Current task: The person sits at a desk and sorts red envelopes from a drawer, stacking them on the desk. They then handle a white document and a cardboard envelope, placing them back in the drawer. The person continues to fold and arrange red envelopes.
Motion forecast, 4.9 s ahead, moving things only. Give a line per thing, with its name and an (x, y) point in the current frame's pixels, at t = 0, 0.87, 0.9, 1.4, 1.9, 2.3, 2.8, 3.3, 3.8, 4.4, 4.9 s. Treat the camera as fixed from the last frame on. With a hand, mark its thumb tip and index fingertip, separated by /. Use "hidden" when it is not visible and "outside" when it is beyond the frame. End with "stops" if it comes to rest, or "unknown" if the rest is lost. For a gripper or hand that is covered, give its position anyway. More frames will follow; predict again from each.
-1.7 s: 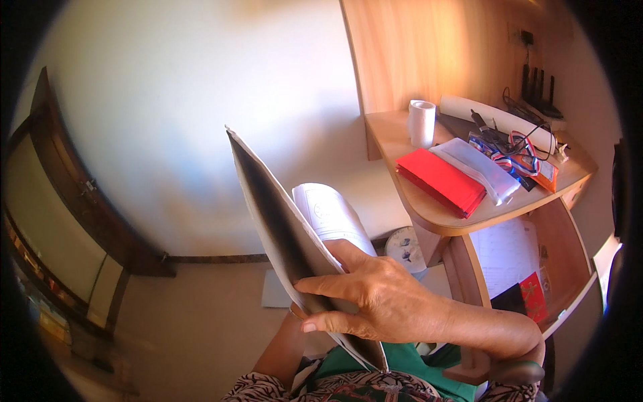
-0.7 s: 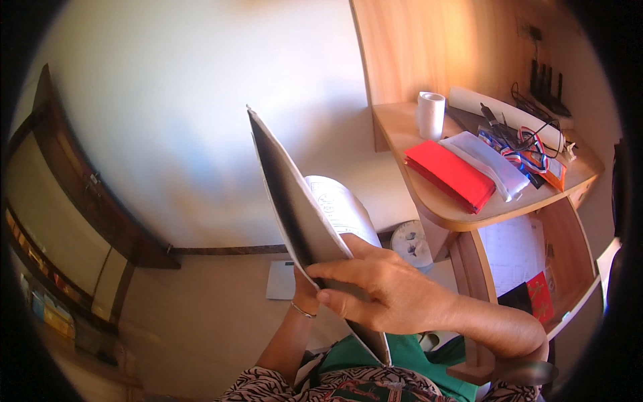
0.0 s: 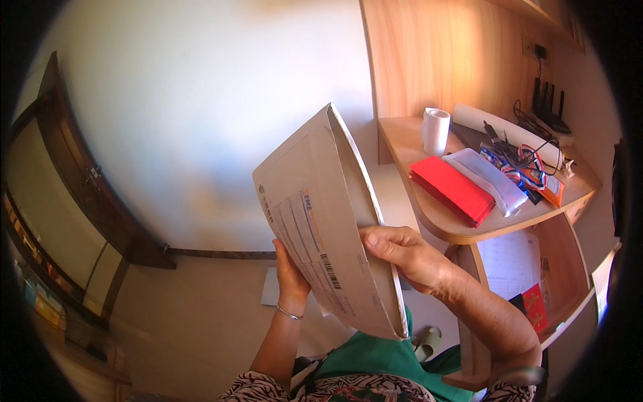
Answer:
cardboard EMS mailing envelope: (327, 226) (322, 220) (323, 218) (214, 265) (289, 260) (291, 220) (313, 219) (322, 210) (315, 208) (316, 214) (328, 212)
white printed document: (327, 310) (320, 309) (320, 308) (306, 251) (332, 241) (328, 206) (446, 122) (464, 82) (469, 78) (382, 162) (391, 141)
left hand: (273, 240)/(296, 226) (281, 241)/(302, 231) (279, 241)/(300, 229) (273, 250)/(296, 230) (267, 241)/(289, 228) (261, 236)/(279, 219) (273, 239)/(288, 226) (270, 237)/(289, 222) (263, 239)/(280, 222) (266, 242)/(285, 225) (275, 238)/(290, 223)
right hand: (364, 239)/(343, 243) (364, 237)/(354, 229) (366, 232)/(354, 224) (377, 213)/(371, 216) (347, 257)/(341, 253) (352, 255)/(350, 250) (488, 139)/(492, 151) (532, 112)/(521, 122) (533, 132)/(527, 111) (412, 195)/(408, 191) (399, 192)/(390, 200)

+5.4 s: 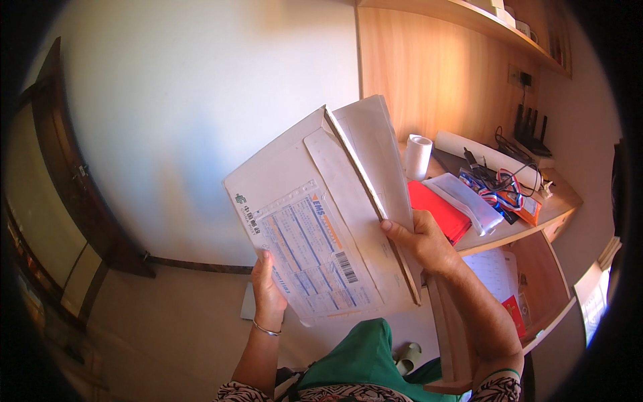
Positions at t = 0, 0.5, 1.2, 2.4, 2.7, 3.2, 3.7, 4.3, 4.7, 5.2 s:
cardboard EMS mailing envelope: (316, 223) (334, 243) (373, 312) (392, 351) (390, 355) (389, 360) (388, 360) (382, 358) (377, 351) (375, 353)
white printed document: (377, 161) (343, 178) (348, 268) (432, 268) (418, 269) (391, 315) (406, 316) (410, 322) (416, 321) (423, 325)
left hand: (263, 252)/(276, 238) (278, 254)/(252, 239) (357, 319)/(353, 309) (354, 363)/(353, 357) (354, 362)/(355, 354) (355, 354)/(353, 349) (356, 345)/(362, 335) (344, 328)/(347, 315) (347, 326)/(346, 312) (350, 326)/(348, 312)
right hand: (381, 223)/(377, 228) (382, 238)/(386, 241) (392, 302)/(398, 303) (478, 280)/(471, 276) (460, 299)/(456, 298) (450, 307)/(447, 302) (462, 293)/(457, 295) (467, 301)/(463, 299) (471, 301)/(465, 299) (473, 298)/(464, 296)

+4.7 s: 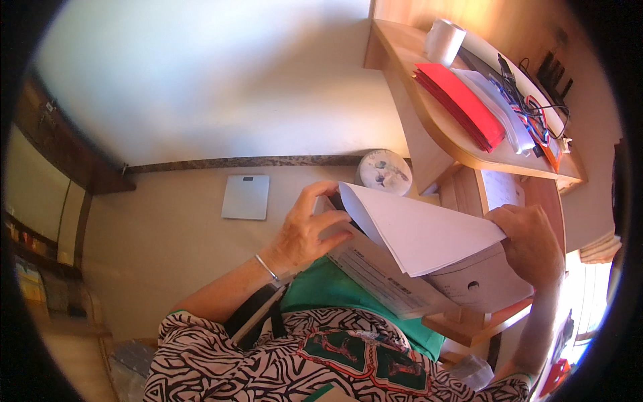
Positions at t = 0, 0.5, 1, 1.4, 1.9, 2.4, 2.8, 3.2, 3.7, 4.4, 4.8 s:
cardboard EMS mailing envelope: (380, 273) (377, 276) (381, 275) (382, 270) (385, 251) (381, 245) (370, 240) (385, 249) (381, 249) stops
white printed document: (432, 241) (439, 248) (419, 232) (378, 228) (377, 234) (368, 230) (364, 223) hidden hidden hidden hidden
large red envelope with four gold characters: (528, 266) (528, 266) (528, 266) (528, 266) (528, 266) (528, 266) (528, 266) (528, 266) (521, 255) (527, 236) (533, 223)
left hand: (344, 235)/(345, 216) (347, 235)/(347, 217) (350, 237)/(349, 220) (343, 234)/(339, 220) (344, 248)/(342, 238) (338, 245)/(336, 238) (334, 233)/(331, 226) (336, 229)/(334, 221) (331, 225)/(332, 217) stops
right hand: (499, 232)/(494, 228) (500, 229)/(492, 224) (465, 231)/(472, 236) (416, 243)/(426, 246) (417, 271)/(421, 273) (396, 270)/(401, 270) (420, 246)/(425, 245) (517, 257)/(521, 253) (525, 251)/(522, 253) (549, 240)/(550, 236) (554, 238)/(557, 226)

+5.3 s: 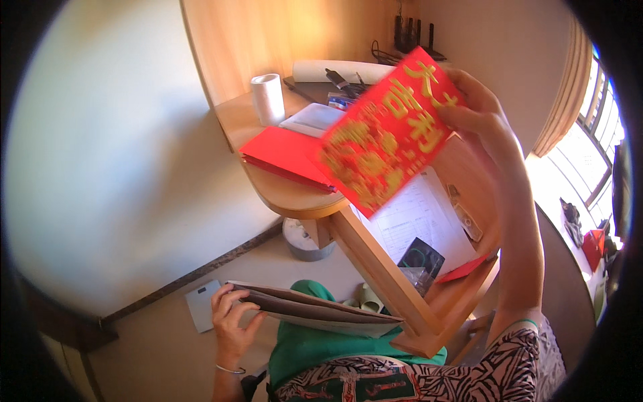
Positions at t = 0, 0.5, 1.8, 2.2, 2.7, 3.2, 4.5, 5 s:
cardboard EMS mailing envelope: (311, 310) (313, 310) (305, 310) (304, 310) (310, 307) (310, 307) (318, 315) (274, 300)
large red envelope with four gold characters: (390, 133) (332, 134) (301, 156) stops
small red envelope with round gold emblem: (461, 270) (461, 270) (461, 270) (455, 256) (438, 209) (421, 209) (399, 248) (317, 337)
left hand: (263, 314)/(254, 310) (266, 314)/(256, 310) (252, 309)/(246, 306) (253, 308)/(246, 304) (255, 311)/(248, 307) (260, 310)/(251, 307) (273, 313)/(275, 314) (290, 327)/(284, 311)
right hand: (440, 112)/(430, 82) (321, 91)/(301, 84) (451, 277)/(448, 256) (468, 249)/(466, 247) (456, 210)/(450, 203) (442, 198)/(433, 190) (425, 249)/(432, 233) (351, 341)/(348, 345)

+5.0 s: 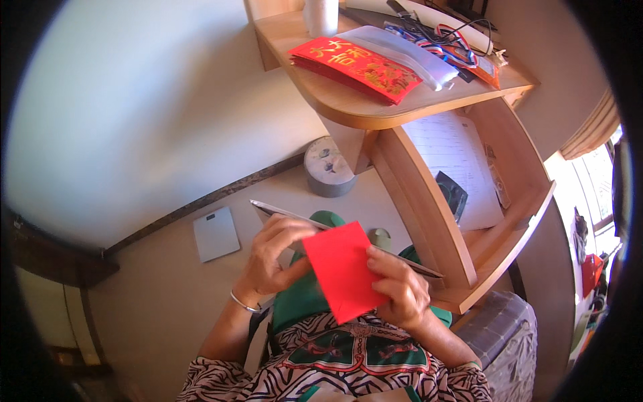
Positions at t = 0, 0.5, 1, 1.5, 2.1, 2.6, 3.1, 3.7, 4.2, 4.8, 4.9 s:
cardboard EMS mailing envelope: (301, 223) (277, 211) stops
small red envelope with round gold emblem: (346, 271) (336, 264) (342, 256) (323, 255) (319, 223) (319, 232) (323, 224) (333, 238) (332, 243) stops
left hand: (314, 257)/(312, 236) (311, 252)/(323, 243) (290, 229)/(300, 218) (290, 238)/(297, 242) (285, 224)/(291, 223) (282, 231)/(285, 232) (287, 232)/(291, 219) (298, 241)/(302, 224) (341, 296)/(311, 211) (328, 277)/(306, 214) (326, 277)/(305, 216)
right hand: (383, 280)/(381, 283) (368, 268)/(369, 271) (366, 261)/(379, 257) (352, 256)/(353, 244) (361, 232)/(361, 197) (354, 240)/(348, 202) (358, 231)/(350, 198) (358, 220)/(358, 202) (351, 219)/(351, 208) (341, 237)/(341, 215) (340, 241)/(340, 219)

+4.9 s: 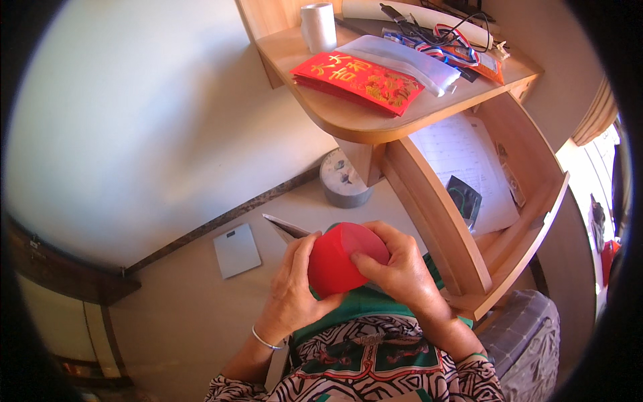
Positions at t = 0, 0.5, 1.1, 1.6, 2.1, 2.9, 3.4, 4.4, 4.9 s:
small red envelope with round gold emblem: (344, 259) (342, 266) (337, 272) (336, 267) (339, 256) (338, 247) (342, 243) (347, 246) (347, 246)
left hand: (343, 290)/(319, 232) (336, 289)/(319, 242) (332, 291)/(316, 248) (332, 294)/(308, 243) (345, 285)/(314, 228) (346, 281)/(321, 231) (347, 277)/(316, 225) (349, 280)/(321, 228) (350, 281)/(321, 229)
right hand: (353, 255)/(353, 234) (355, 257)/(355, 242) (352, 262)/(348, 255) (345, 269)/(348, 255) (355, 256)/(354, 235) (362, 246)/(359, 216) (369, 239)/(369, 214) (361, 245)/(372, 214) (366, 241)/(373, 216)

